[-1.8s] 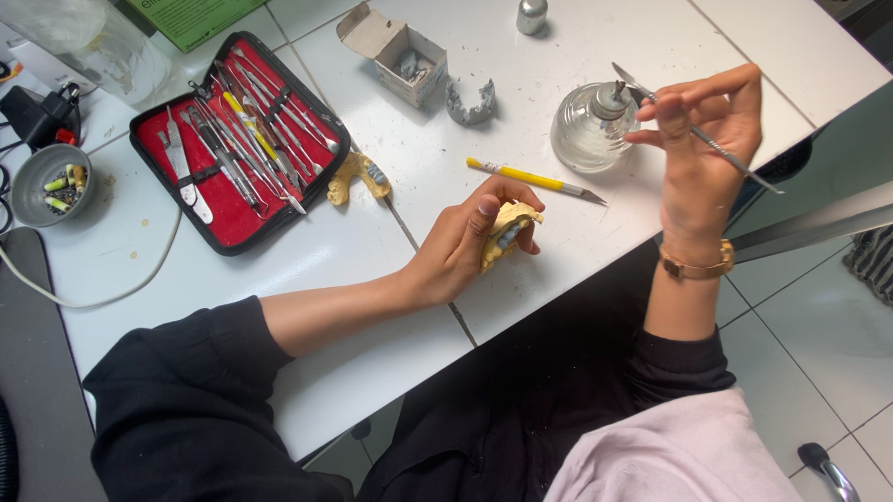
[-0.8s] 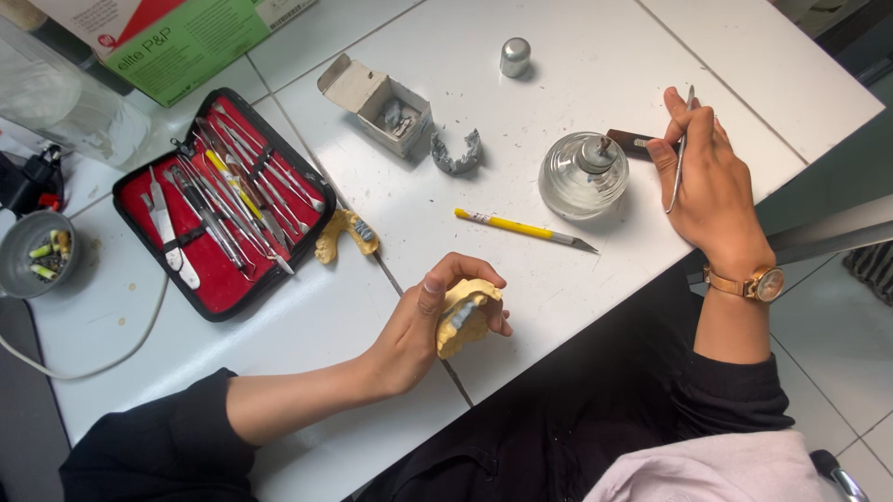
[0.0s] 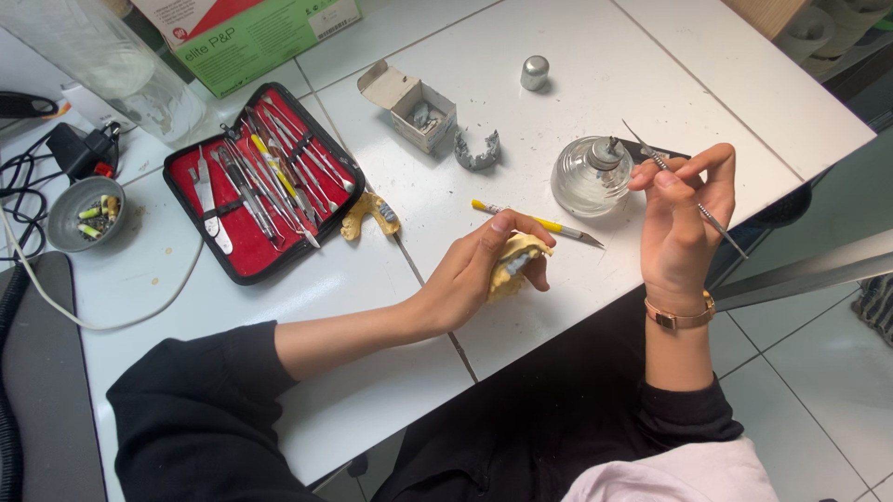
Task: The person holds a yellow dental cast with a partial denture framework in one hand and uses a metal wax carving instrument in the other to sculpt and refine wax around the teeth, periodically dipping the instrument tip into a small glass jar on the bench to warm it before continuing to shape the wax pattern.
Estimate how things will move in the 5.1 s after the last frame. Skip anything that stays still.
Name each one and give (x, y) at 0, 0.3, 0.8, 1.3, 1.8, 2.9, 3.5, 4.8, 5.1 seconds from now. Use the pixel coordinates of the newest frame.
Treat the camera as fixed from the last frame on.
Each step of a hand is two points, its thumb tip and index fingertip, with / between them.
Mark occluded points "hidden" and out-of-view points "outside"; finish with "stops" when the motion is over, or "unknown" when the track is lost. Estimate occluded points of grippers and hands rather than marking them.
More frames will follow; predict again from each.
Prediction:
yellow dental cast with wax: (516, 264) (509, 268) stops
metal wax carving instrument: (684, 191) (684, 196) (674, 191) (686, 194) (681, 201) (610, 312) (609, 316) stops
left hand: (498, 217)/(549, 250) (497, 223)/(540, 258) (496, 231)/(537, 270) (500, 229)/(542, 266) (499, 230)/(541, 266) (496, 232)/(531, 258) stops
right hand: (664, 176)/(684, 176) (671, 175)/(688, 182) (663, 164)/(684, 179) (677, 165)/(695, 185) (668, 170)/(687, 188) (569, 281)/(594, 289) (562, 283)/(588, 293) stops

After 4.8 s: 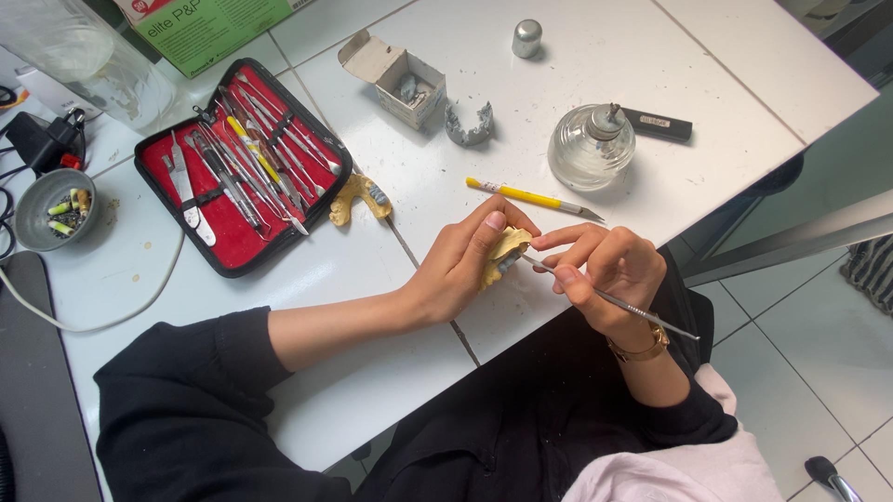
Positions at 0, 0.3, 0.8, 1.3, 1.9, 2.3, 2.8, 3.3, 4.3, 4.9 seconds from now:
yellow dental cast with wax: (505, 255) (506, 255) (507, 255) (506, 256) (508, 259) (509, 262) (510, 263) (510, 262) (519, 262) (525, 270)
metal wax carving instrument: (607, 296) (607, 295) (609, 299) (605, 302) (610, 303) (617, 301) (617, 302) (620, 301) (687, 169) (685, 173)
left hand: (495, 212)/(528, 237) (499, 213)/(531, 238) (498, 214)/(530, 238) (500, 213)/(531, 239) (502, 215)/(532, 244) (508, 220)/(530, 249) (508, 220)/(531, 251) (507, 219)/(533, 248) (504, 220)/(543, 245) (517, 239)/(542, 253)
right hand: (563, 265)/(586, 275) (565, 266)/(589, 275) (560, 270)/(585, 276) (556, 271)/(584, 277) (562, 274)/(588, 280) (564, 275)/(587, 283) (564, 274)/(586, 284) (567, 272)/(587, 282) (664, 135)/(687, 143) (657, 142)/(683, 143)

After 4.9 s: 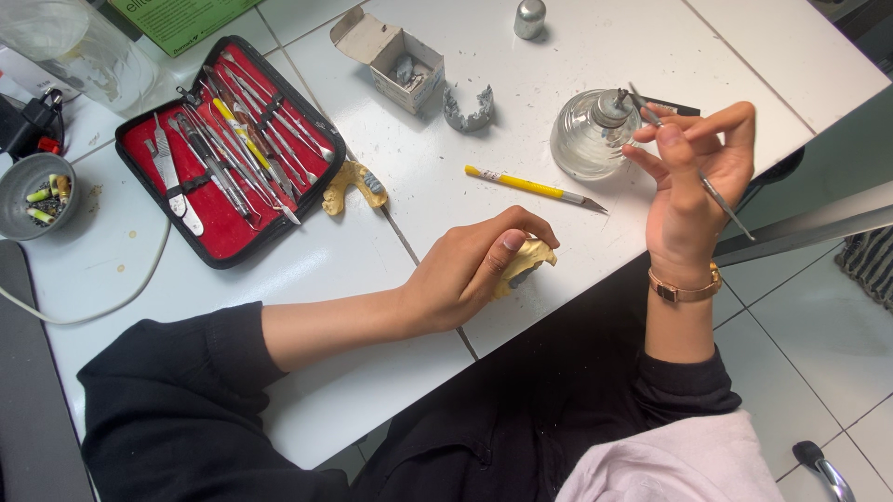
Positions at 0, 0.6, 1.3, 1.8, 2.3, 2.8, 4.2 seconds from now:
metal wax carving instrument: (691, 163) (628, 277) (629, 274) (626, 271) stops
left hand: (518, 231)/(542, 245) (510, 225)/(533, 233) (511, 223)/(534, 235) (510, 220)/(534, 237) stops
right hand: (664, 130)/(690, 131) (588, 239)/(607, 255) (580, 235)/(603, 253) (576, 236)/(598, 255) (572, 241)/(594, 258) (569, 245)/(594, 256) (565, 250)/(588, 260)

